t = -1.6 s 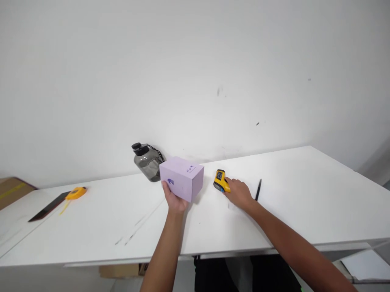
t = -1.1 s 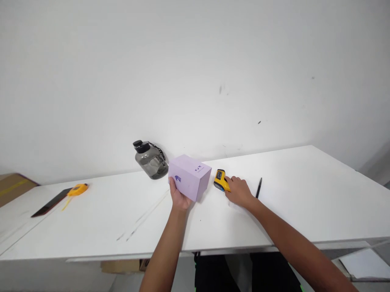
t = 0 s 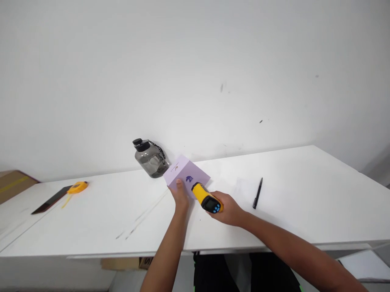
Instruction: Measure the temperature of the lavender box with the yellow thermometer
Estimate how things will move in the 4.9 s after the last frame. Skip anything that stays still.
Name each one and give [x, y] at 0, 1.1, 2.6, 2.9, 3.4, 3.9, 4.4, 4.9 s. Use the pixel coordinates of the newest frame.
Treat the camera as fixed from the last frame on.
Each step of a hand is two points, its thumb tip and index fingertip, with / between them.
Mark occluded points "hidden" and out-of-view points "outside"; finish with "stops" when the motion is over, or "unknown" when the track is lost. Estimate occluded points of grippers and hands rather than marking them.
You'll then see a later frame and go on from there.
left hand: [177, 179]/[174, 174] [181, 188]/[180, 175] stops

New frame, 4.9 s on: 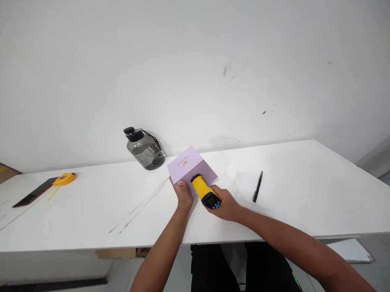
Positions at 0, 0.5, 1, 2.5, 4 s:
left hand: [177, 184]/[179, 167] [177, 184]/[182, 168] [178, 184]/[181, 167] [180, 180]/[180, 166] [182, 177]/[180, 169]
right hand: [207, 206]/[207, 195] [207, 206]/[207, 196] [207, 206]/[207, 196] [203, 216]/[202, 191] [207, 204]/[203, 200]

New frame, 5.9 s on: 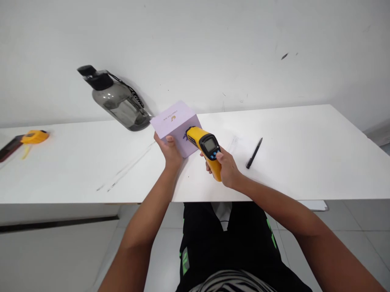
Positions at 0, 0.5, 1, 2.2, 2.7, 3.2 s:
lavender box: [177, 128] [184, 126] [190, 124] [199, 117] [200, 123] [197, 124]
yellow infrared thermometer: [207, 147] [205, 151] [210, 141] [223, 134] [219, 133] [220, 133]
right hand: [215, 151]/[205, 155] [210, 155]/[203, 159] [214, 146]/[208, 149] [217, 131]/[214, 139] [206, 145]/[213, 143] [207, 143]/[211, 141]

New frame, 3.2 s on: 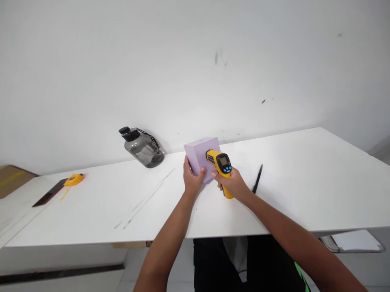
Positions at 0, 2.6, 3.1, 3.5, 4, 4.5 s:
lavender box: [203, 158] hidden [194, 154] [196, 155] [199, 156] [202, 156]
yellow infrared thermometer: [221, 165] [210, 187] [210, 187] [210, 188] [211, 190] [211, 191]
right hand: [211, 175]/[215, 172] [221, 188]/[209, 179] [221, 188]/[208, 180] [222, 189]/[207, 181] [223, 190]/[208, 183] [223, 195]/[208, 184]

